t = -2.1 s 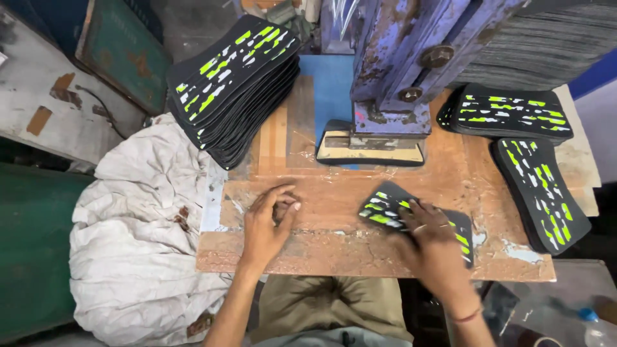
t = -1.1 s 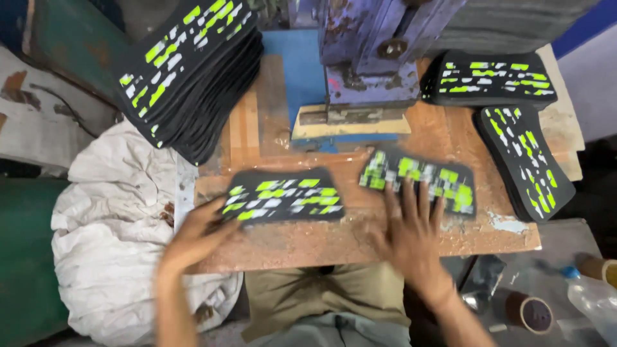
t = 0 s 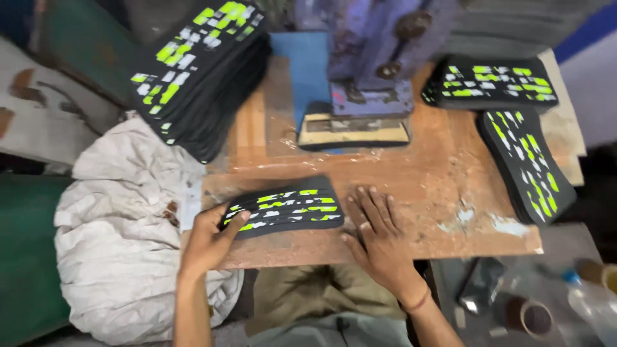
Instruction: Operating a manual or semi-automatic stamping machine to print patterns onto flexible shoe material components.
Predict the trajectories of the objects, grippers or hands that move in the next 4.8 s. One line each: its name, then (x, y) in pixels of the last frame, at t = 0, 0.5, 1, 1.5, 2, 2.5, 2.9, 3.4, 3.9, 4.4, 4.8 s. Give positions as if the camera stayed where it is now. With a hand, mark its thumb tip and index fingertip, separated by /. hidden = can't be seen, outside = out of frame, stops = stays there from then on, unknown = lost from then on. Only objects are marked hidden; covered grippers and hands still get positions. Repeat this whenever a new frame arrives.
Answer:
black shoe panel with neon and white print: (283, 207) (191, 54) (191, 54) (191, 54) (191, 54) (191, 54) (191, 54) hidden hidden hidden hidden
black shoe panel with neon and white print: (354, 134) (354, 134) (354, 134) (354, 134) (300, 189) (283, 210) (283, 210) (181, 47) (188, 56) stops
black shoe panel with neon and white print: (527, 165) (527, 165) (406, 208) (395, 200) (442, 179) (352, 135) stops
black shoe panel with neon and white print: hidden hidden (525, 169) (525, 169) (525, 169) (525, 169) (525, 169) (525, 169) (508, 162) (449, 185) (440, 189)
left hand: (245, 214)/(243, 214) (143, 114)/(97, 90) (282, 195)/(275, 173) (309, 152)/(288, 117) (258, 214)/(258, 183) (250, 223)/(249, 224) (248, 223)/(249, 220) (150, 83)/(140, 62) (264, 190)/(259, 171) (275, 194)/(269, 175) (305, 151)/(286, 116)
right hand: (343, 236)/(349, 198) (407, 227)/(420, 195) (388, 226)/(400, 196) (364, 223)/(372, 196) (378, 219)/(403, 176) (306, 188)/(315, 149) (347, 237)/(352, 198) (350, 237)/(355, 202) (478, 172)/(496, 156) (426, 198)/(438, 181) (425, 208)/(431, 192)

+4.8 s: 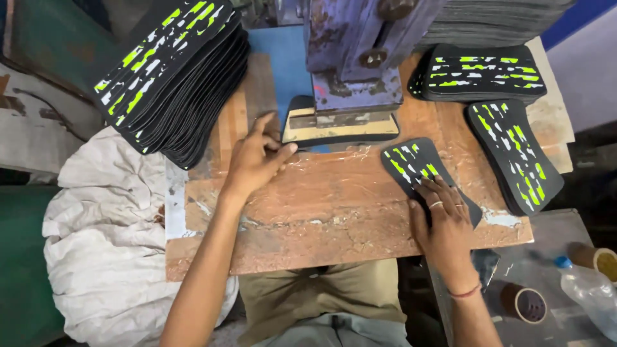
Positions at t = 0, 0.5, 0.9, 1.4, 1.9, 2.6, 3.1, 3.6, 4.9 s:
black shoe panel with neon and white print: (341, 127) (292, 171) (252, 207) (246, 201) (242, 197) (159, 62) stops
black shoe panel with neon and white print: (430, 183) (374, 199) (354, 126) (338, 136) (336, 132) (336, 132) (336, 132) (336, 132) (264, 225)
black shoe panel with neon and white print: (515, 156) (515, 156) (515, 156) (515, 156) (515, 156) (515, 156) (390, 204) (385, 192) (333, 134)
left hand: (292, 149)/(272, 114) (247, 202)/(252, 181) (215, 223)/(218, 222) (212, 218)/(217, 211) (208, 219)/(213, 212) (135, 147)/(103, 136) (258, 198)/(250, 178) (292, 150)/(273, 117) (229, 230)/(229, 230)
right hand: (416, 203)/(422, 187) (341, 248)/(350, 216) (308, 175)/(323, 134) (309, 197)/(313, 159) (332, 237)/(336, 200) (450, 185)/(491, 164) (376, 222)/(382, 200) (360, 212)/(367, 195) (322, 234)/(326, 192)

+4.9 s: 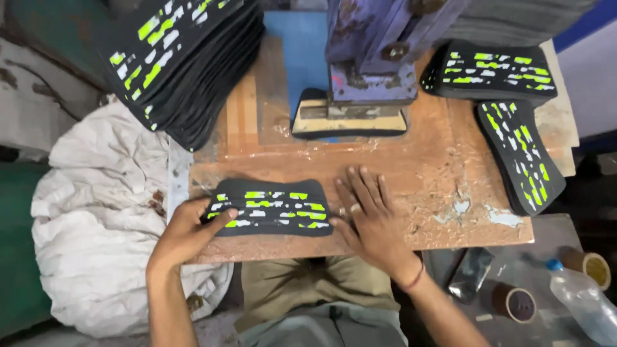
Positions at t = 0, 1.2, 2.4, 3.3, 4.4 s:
black shoe panel with neon and white print: (270, 208) (174, 17) (174, 17) (174, 17) hidden
black shoe panel with neon and white print: (350, 120) (350, 120) (297, 185) (281, 203) (166, 33)
black shoe panel with neon and white print: (519, 155) (469, 163) (430, 172) (351, 120) (351, 120)
black shoe panel with neon and white print: hidden (524, 154) (524, 154) (524, 154) (398, 189)
left hand: (234, 212)/(234, 212) (270, 181)/(261, 157) (251, 201)/(254, 176) (242, 210)/(244, 211) (259, 175)/(254, 149)
right hand: (331, 220)/(338, 178) (467, 183)/(468, 168) (374, 215)/(400, 171) (339, 225)/(344, 186) (384, 215)/(392, 191)

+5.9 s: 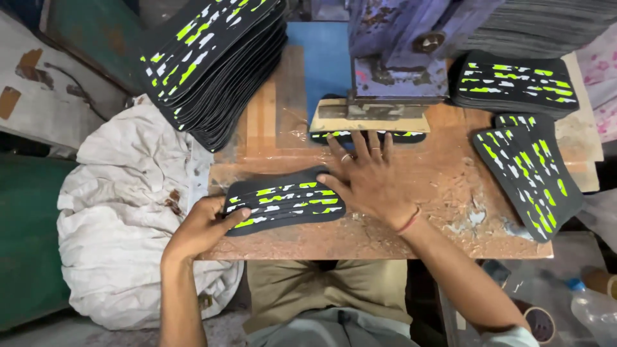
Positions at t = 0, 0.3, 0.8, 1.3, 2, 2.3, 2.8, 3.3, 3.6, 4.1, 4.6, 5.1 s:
black shoe panel with neon and white print: (284, 201) (282, 203) (281, 204) outside (202, 33) (202, 33) (202, 33) (202, 33) (202, 33) (202, 33) hidden hidden
black shoe panel with neon and white print: (369, 126) (368, 125) (368, 125) (368, 125) (368, 125) (368, 125) (300, 185) (286, 199) (285, 197) (265, 167) (206, 32) (206, 32)
black shoe panel with neon and white print: (527, 179) (527, 179) (527, 179) (542, 155) (404, 192) (406, 192) (449, 184) (368, 128) stops
left hand: (250, 211)/(248, 213) (247, 214)/(245, 216) (245, 217)/(246, 217) (156, 36)/outside (293, 176)/(280, 146) (320, 144)/(302, 112) (255, 209)/(258, 194) (251, 212)/(248, 215) (250, 210)/(249, 212) (224, 183)/(220, 180) (192, 127)/(166, 115) (286, 180)/(280, 155)
right hand: (322, 178)/(334, 135) (332, 201)/(341, 158) (359, 238)/(367, 203) (514, 170)/(522, 162) (374, 215)/(383, 187) (374, 215)/(385, 187) (385, 222)/(412, 180) (317, 180)/(328, 139) (359, 228)/(365, 191) (470, 258)/(453, 258) (458, 247)/(441, 250) (454, 248)/(442, 251)

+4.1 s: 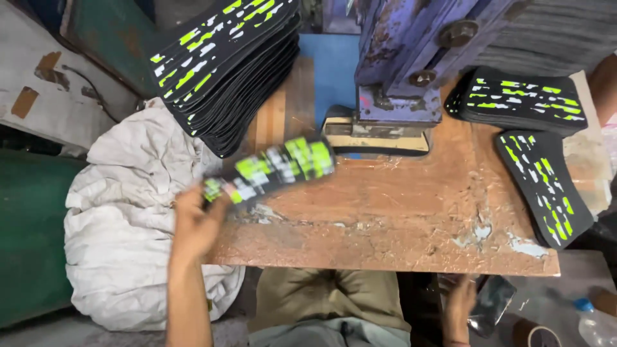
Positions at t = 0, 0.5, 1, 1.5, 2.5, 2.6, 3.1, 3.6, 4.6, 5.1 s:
black shoe panel with neon and white print: (270, 172) (219, 40) (219, 40) (219, 40) (219, 40) (219, 40) (219, 40) hidden hidden hidden
black shoe panel with neon and white print: (375, 138) (375, 138) (375, 138) (375, 138) (280, 213) (285, 212) (288, 212) (185, 39) (224, 39) (224, 39)
black shoe panel with neon and white print: (544, 188) (544, 188) (544, 188) (544, 188) (419, 193) (428, 161) (376, 135) stops
black shoe panel with neon and white print: hidden hidden hidden hidden (542, 185) (542, 185) (542, 185) (542, 185) (476, 190) (407, 199)
left hand: (229, 186)/(226, 183) (201, 130)/(178, 118) (290, 185)/(285, 161) (324, 149)/(312, 116) (243, 220)/(240, 223) (250, 217)/(247, 218) (258, 213)/(258, 210) (159, 80)/(134, 54) (242, 92)/(182, 11) (322, 151)/(299, 119)
right hand: (471, 270)/(454, 269) (459, 258)/(442, 261) (455, 259)/(443, 262) (519, 289)/(518, 287) (372, 238)/(395, 195) (370, 200)/(396, 157) (328, 186)/(338, 148) (365, 240)/(372, 204) (470, 215)/(464, 205) (384, 219)/(392, 203)

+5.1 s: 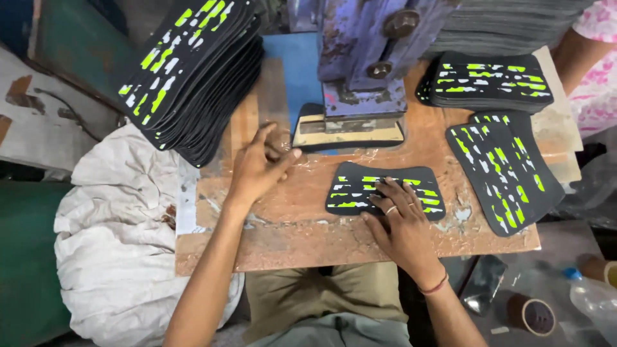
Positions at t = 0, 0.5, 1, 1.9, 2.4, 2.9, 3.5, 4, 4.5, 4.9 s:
black shoe panel with neon and white print: (349, 132) (307, 164) (273, 214) (188, 104) (165, 56) stops
black shoe panel with neon and white print: (385, 193) (393, 193) (352, 137) (348, 131) (348, 131) (348, 131) (351, 134) (275, 220) (276, 226) (269, 214)
black shoe panel with neon and white print: (499, 176) (499, 176) (499, 176) (499, 176) (500, 171) (394, 199) (393, 191) (344, 133) stops
left hand: (297, 153)/(273, 123) (269, 189)/(272, 166) (240, 223)/(236, 228) (167, 139)/(161, 130) (200, 175)/(185, 156) (269, 184)/(254, 157) (304, 154)/(303, 129) (241, 226)/(240, 229) (244, 233)/(244, 231) (231, 220)/(231, 216)
right hand: (365, 215)/(372, 198) (352, 247)/(368, 202) (305, 189)/(313, 150) (339, 239)/(340, 205) (463, 173)/(501, 149) (377, 225)/(384, 202) (354, 244)/(366, 201) (311, 186)/(318, 145) (331, 233)/(335, 193) (345, 237)/(349, 200)

